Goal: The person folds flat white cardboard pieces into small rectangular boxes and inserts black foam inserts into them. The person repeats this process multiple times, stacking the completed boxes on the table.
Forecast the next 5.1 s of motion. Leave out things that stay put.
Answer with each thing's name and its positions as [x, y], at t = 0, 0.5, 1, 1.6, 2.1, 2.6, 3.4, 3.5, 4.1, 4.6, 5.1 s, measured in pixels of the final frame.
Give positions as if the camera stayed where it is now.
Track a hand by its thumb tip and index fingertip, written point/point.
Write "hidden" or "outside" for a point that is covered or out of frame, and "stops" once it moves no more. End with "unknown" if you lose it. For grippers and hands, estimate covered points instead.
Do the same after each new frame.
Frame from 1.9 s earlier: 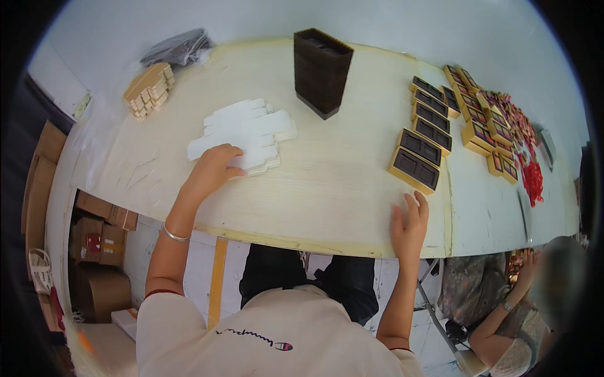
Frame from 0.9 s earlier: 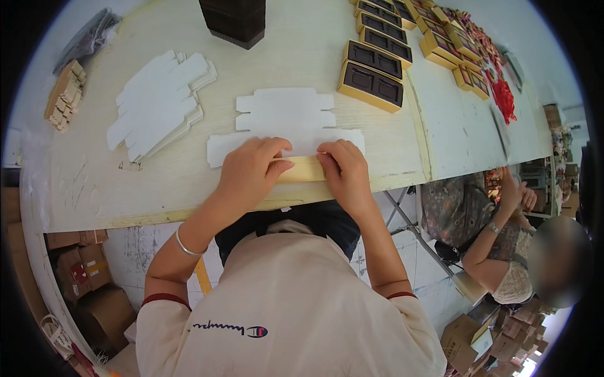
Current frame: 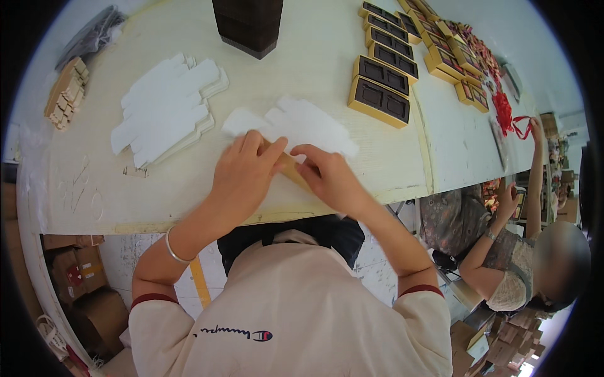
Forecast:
white and gold cardboard box blank: [297, 143] [286, 181] [289, 174] [289, 181] [290, 159] [291, 145] [286, 162] [286, 161] [290, 157] [282, 156] [280, 156]
left hand: [277, 162]/[279, 148] [274, 157]/[284, 156] [279, 158]/[283, 158] [279, 207]/[272, 195] [279, 196]/[278, 171] [292, 192]/[291, 169] [290, 194]/[289, 196] [289, 191]/[289, 188] [282, 200]/[281, 196] [278, 207]/[281, 191] [282, 199]/[280, 189]
right hand: [299, 171]/[295, 155] [328, 220]/[324, 208] [295, 215]/[290, 197] [302, 208]/[294, 200] [293, 209]/[290, 184] [297, 186]/[300, 174] [304, 202]/[299, 191] [302, 194]/[299, 183] [297, 206]/[289, 192] [296, 208]/[292, 194] [293, 190]/[295, 184]

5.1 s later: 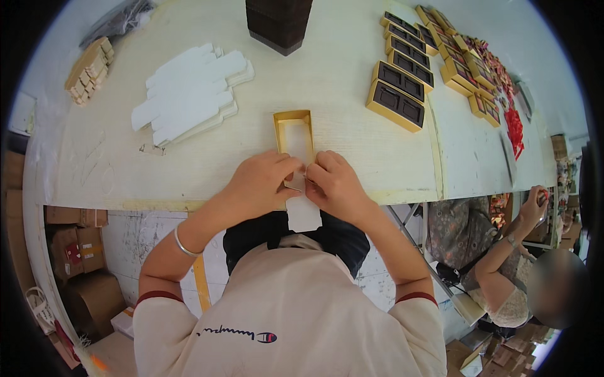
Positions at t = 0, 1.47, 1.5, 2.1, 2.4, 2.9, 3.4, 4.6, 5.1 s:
white and gold cardboard box blank: [296, 148] [297, 150] [297, 149] [302, 155] [299, 149] [302, 152] [326, 144] [307, 148] [388, 115]
black two-compartment insert: hidden hidden hidden outside outside outside [346, 124] [311, 130] [393, 106]
left hand: [295, 191]/[294, 180] [291, 192]/[288, 188] [291, 192]/[287, 187] [283, 188]/[285, 159] [282, 179]/[279, 142] [283, 177]/[279, 138] [302, 148]/[321, 99] [294, 153]/[314, 111] [327, 254]/[352, 208]
right hand: [307, 182]/[308, 176] [310, 198]/[306, 187] [310, 198]/[306, 187] [327, 153]/[324, 133] outside outside [375, 97]/[372, 119] [309, 170]/[324, 121] [405, 132]/[409, 113]

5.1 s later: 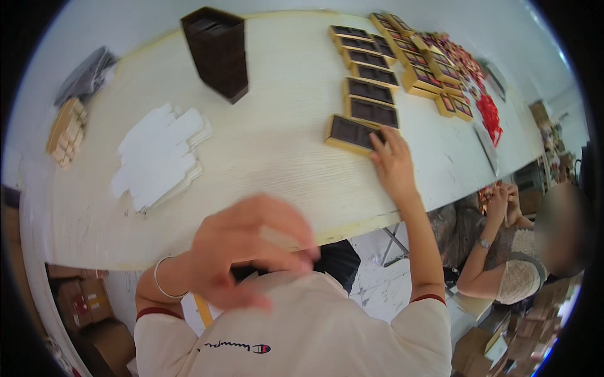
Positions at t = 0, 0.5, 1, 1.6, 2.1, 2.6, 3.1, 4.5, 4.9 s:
white and gold cardboard box blank: [354, 141] [348, 122] stops
white and gold cardboard box blank: [157, 155] [157, 155] [157, 155] [223, 174] [267, 170] [264, 165] [279, 170] [276, 208] [277, 198]
black two-compartment insert: [357, 133] [351, 116] stops
right hand: [373, 156]/[374, 136] [262, 169]/[247, 147] [188, 176]/[183, 160] [284, 182]/[274, 173] [305, 189]/[301, 171] [298, 193]/[291, 183] [274, 203]/[265, 181] [296, 239]/[292, 225] [298, 214]/[297, 212]

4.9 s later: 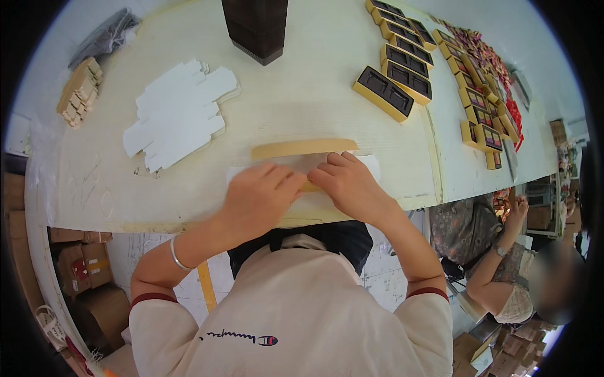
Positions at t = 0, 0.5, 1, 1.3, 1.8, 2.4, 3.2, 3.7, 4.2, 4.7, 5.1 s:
white and gold cardboard box blank: [303, 165] [308, 157] [309, 153] [299, 165] [305, 161] [314, 164] [305, 165] [300, 157] stops
left hand: [293, 191]/[299, 178] [285, 177]/[299, 169] [307, 192]/[306, 180] [295, 208]/[293, 202] [300, 192]/[304, 179] [279, 200]/[286, 190] [296, 203]/[294, 189] [307, 197]/[306, 192] [300, 200]/[303, 186] [296, 192]/[295, 186] [284, 194]/[281, 188]
right hand: [322, 186]/[321, 183] [317, 200]/[315, 192] [314, 189]/[311, 169] [320, 229]/[298, 205] [313, 206]/[313, 188] [343, 178]/[341, 162] [331, 205]/[326, 189] [322, 200]/[315, 183] [318, 200]/[314, 184] [311, 198]/[311, 184] [316, 189]/[312, 180]

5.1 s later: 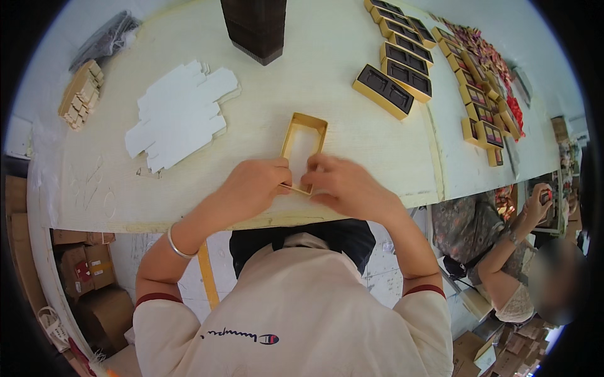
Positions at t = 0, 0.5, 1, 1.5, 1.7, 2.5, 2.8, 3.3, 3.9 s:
white and gold cardboard box blank: [303, 154] [297, 142] [307, 132] [303, 126] [309, 113] [303, 124] [289, 124] [292, 122] [292, 116]
black two-compartment insert: hidden outside outside outside [368, 44] [303, 107] [293, 108] [289, 105] [287, 104]
left hand: [286, 192]/[283, 186] [278, 168]/[264, 161] [285, 156]/[288, 112] [283, 152]/[278, 111] [290, 138]/[287, 91] [284, 130]/[289, 87] [302, 137]/[299, 89] [303, 129]/[301, 87] [310, 132]/[310, 87]
right hand: [318, 187]/[313, 178] [328, 158]/[325, 157] outside outside [418, 39]/[409, 47] [330, 117]/[317, 88] [315, 121]/[305, 94] [316, 106]/[306, 92] [316, 111]/[309, 93]

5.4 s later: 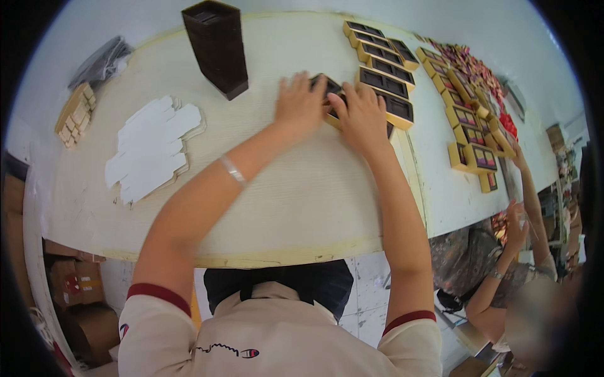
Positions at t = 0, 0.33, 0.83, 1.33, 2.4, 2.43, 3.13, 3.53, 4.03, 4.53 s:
white and gold cardboard box blank: [333, 107] [356, 93] [334, 104] stops
white and gold cardboard box blank: [151, 148] [151, 148] [148, 147] [260, 178] [276, 164] [275, 165] [267, 181] [273, 174] [263, 179] [259, 184]
black two-compartment insert: [331, 91] [357, 86] [338, 96] stops
left hand: [325, 107]/[320, 75] [341, 130]/[347, 105] [153, 189]/[146, 170] [266, 222]/[267, 213] [247, 176]/[245, 162] [248, 182]/[245, 167] [239, 168]/[253, 165] [268, 209]/[256, 187] [262, 215]/[254, 211] [238, 170]/[243, 144]
right hand: [330, 98]/[346, 86] [354, 86]/[365, 70] [326, 101]/[330, 84] [345, 105]/[348, 84] [280, 182]/[282, 175] [277, 184]/[277, 177] [305, 217]/[297, 206] [287, 196]/[283, 188] [298, 208]/[285, 196] [296, 192]/[276, 189]

